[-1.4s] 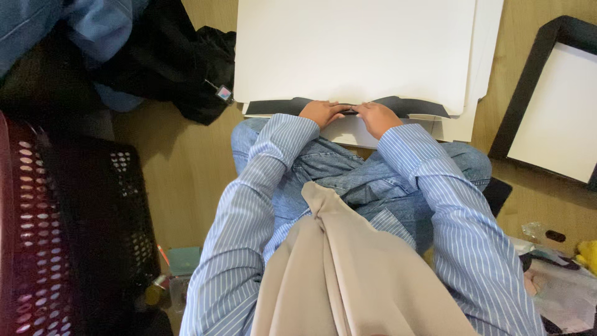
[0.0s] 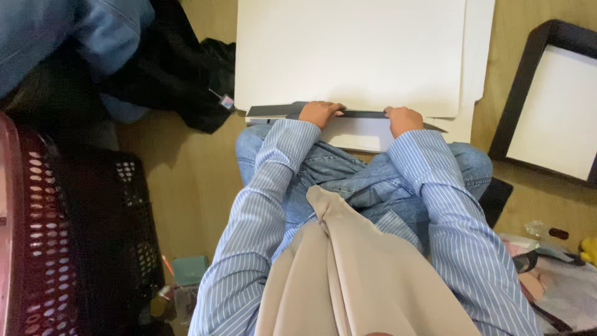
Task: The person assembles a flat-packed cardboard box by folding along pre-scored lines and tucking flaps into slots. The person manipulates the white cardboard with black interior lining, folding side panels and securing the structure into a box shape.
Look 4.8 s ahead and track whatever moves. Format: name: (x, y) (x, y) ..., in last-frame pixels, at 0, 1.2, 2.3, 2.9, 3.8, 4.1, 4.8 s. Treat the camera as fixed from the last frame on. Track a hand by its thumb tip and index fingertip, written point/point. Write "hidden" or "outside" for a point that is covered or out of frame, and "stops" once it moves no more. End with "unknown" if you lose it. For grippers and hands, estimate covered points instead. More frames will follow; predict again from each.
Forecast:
white and black cardboard box blank: (350, 54) (352, 53) (365, 49) (369, 50) (364, 52) (364, 59) (366, 59)
left hand: (342, 114)/(342, 107) (348, 120)/(346, 112) (336, 120)/(334, 114) (329, 119)/(328, 117) (338, 135)/(342, 108) (342, 137)/(346, 107) (344, 122)/(344, 117)
right hand: (393, 118)/(388, 115) (369, 119)/(366, 113) (355, 118)/(353, 112) (344, 122)/(345, 115) (353, 124)/(356, 108) (354, 116)/(356, 111) (349, 144)/(355, 116)

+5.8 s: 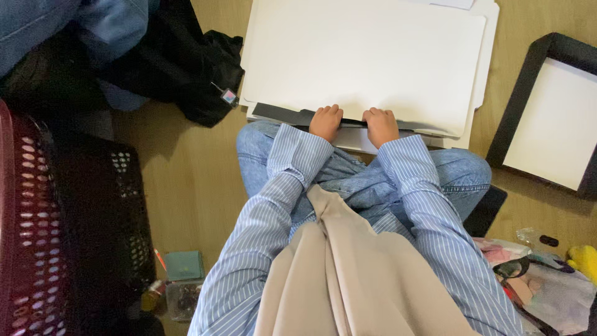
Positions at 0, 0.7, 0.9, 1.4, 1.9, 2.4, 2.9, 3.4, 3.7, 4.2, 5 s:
white and black cardboard box blank: (362, 62) (361, 61) (362, 61) (360, 60) (361, 62) (370, 51) (380, 48) (380, 47) (381, 48) (380, 47) (375, 53)
left hand: (337, 127)/(338, 117) (337, 128)/(339, 118) (336, 127)/(338, 118) (336, 129)/(338, 118) (336, 130)/(337, 118) (341, 132)/(342, 120) (347, 125)/(348, 120) (337, 123)/(337, 121) (339, 123)/(338, 122) (337, 123)/(338, 123) (326, 135)/(328, 115)
right hand: (370, 123)/(365, 122) (382, 127)/(375, 124) (384, 127)/(379, 116) (390, 129)/(388, 119) (391, 133)/(391, 128) (368, 127)/(362, 123) (359, 130)/(356, 121) (358, 134)/(356, 124) (354, 131)/(350, 124) (356, 128)/(351, 121) (364, 143)/(371, 118)

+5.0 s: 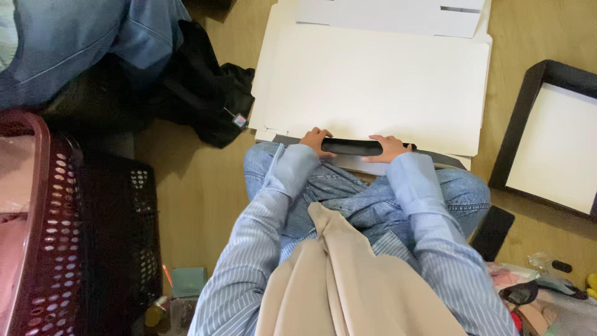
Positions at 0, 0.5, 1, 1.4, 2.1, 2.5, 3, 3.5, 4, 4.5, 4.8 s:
white and black cardboard box blank: (375, 78) (376, 82) (375, 80) (375, 89) (371, 106) (366, 126) (371, 155) (371, 158) (385, 151) (379, 146) (382, 152)
left hand: (329, 154)/(331, 135) (318, 134)/(307, 127) (299, 134)/(296, 134) (283, 156)/(294, 140) (275, 159)/(283, 154) (261, 161)/(260, 152) (276, 166)/(262, 127) (287, 165)/(273, 160) (286, 157)/(276, 157) (294, 145)/(280, 145) (289, 163)/(277, 163)
right hand: (366, 162)/(373, 138) (403, 155)/(425, 149) (428, 145)/(443, 148) (440, 167)/(437, 152) (453, 176)/(459, 172) (478, 195)/(493, 200) (512, 217)/(534, 220) (517, 216)/(545, 213) (474, 187)/(519, 161) (465, 183)/(512, 156) (466, 192)/(488, 167)

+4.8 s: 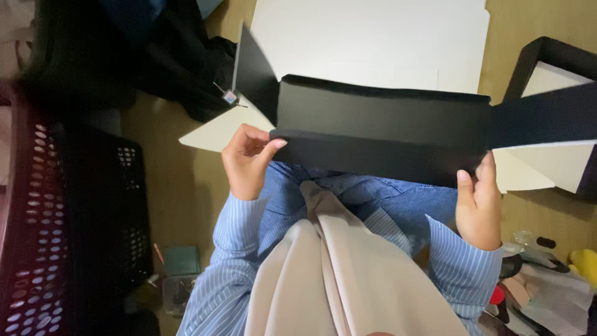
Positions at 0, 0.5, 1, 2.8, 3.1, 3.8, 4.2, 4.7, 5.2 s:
white and black cardboard box blank: (378, 131) (364, 138) (356, 132) (447, 77) (416, 69) (345, 51) (347, 26) (347, 24) (346, 32)
left hand: (281, 141)/(268, 141) (273, 171)/(266, 164) (275, 193)/(269, 184) (231, 176)/(227, 167) (233, 177)/(230, 168) (317, 141)/(322, 111) (317, 101)/(334, 52) (318, 96)/(338, 41) (318, 94)/(330, 38)
right hand: (461, 174)/(485, 147) (448, 195)/(454, 194) (439, 198)/(448, 204) (532, 52)/(570, 23) unknown

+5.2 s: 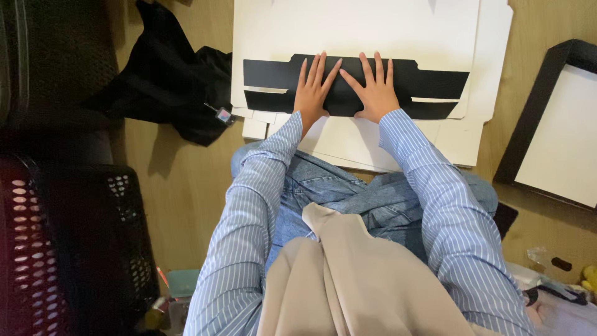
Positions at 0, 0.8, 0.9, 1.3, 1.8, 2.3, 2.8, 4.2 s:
white and black cardboard box blank: (354, 52) (354, 72) (354, 71) (351, 59) (350, 68) (352, 66) (356, 66) (355, 56)
left hand: (328, 116)/(339, 61) (324, 108)/(339, 83) (323, 106)/(338, 82) (324, 110)/(334, 91) (302, 115)/(318, 96) (299, 116)/(311, 99) (307, 118)/(321, 101) (331, 124)/(340, 106)
right hand: (357, 118)/(341, 71) (359, 117)/(344, 79) (358, 116)/(346, 79) (358, 113)/(356, 95) (382, 119)/(376, 102) (399, 126)/(395, 108) (396, 127)/(390, 110) (346, 130)/(349, 109)

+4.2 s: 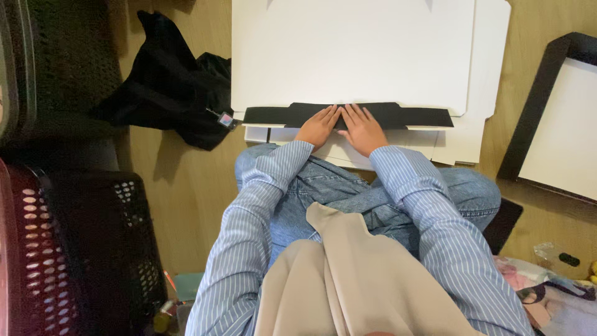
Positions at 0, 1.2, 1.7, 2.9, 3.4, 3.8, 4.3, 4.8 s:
white and black cardboard box blank: (351, 58) (350, 67) (351, 69) (349, 78) stops
left hand: (329, 126)/(338, 108) (335, 136)/(334, 106) (336, 136)/(335, 110) (334, 125)/(335, 115) stops
right hand: (344, 131)/(346, 111) (341, 134)/(339, 109) (340, 134)/(340, 113) (353, 124)/(350, 112) (366, 124)/(361, 116) (378, 126)/(374, 119) (395, 126)/(387, 118) (384, 127)/(379, 115)

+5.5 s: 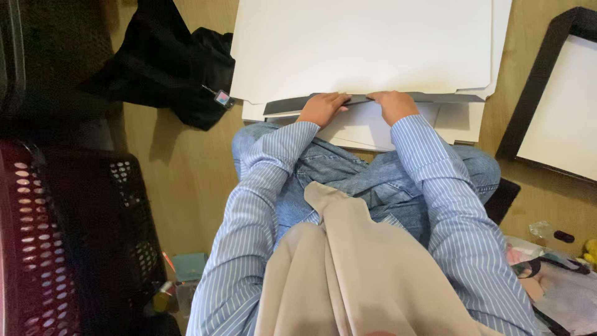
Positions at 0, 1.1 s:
white and black cardboard box blank: (364, 50) (385, 50)
right hand: (380, 101)/(370, 94) (359, 108)/(357, 98)

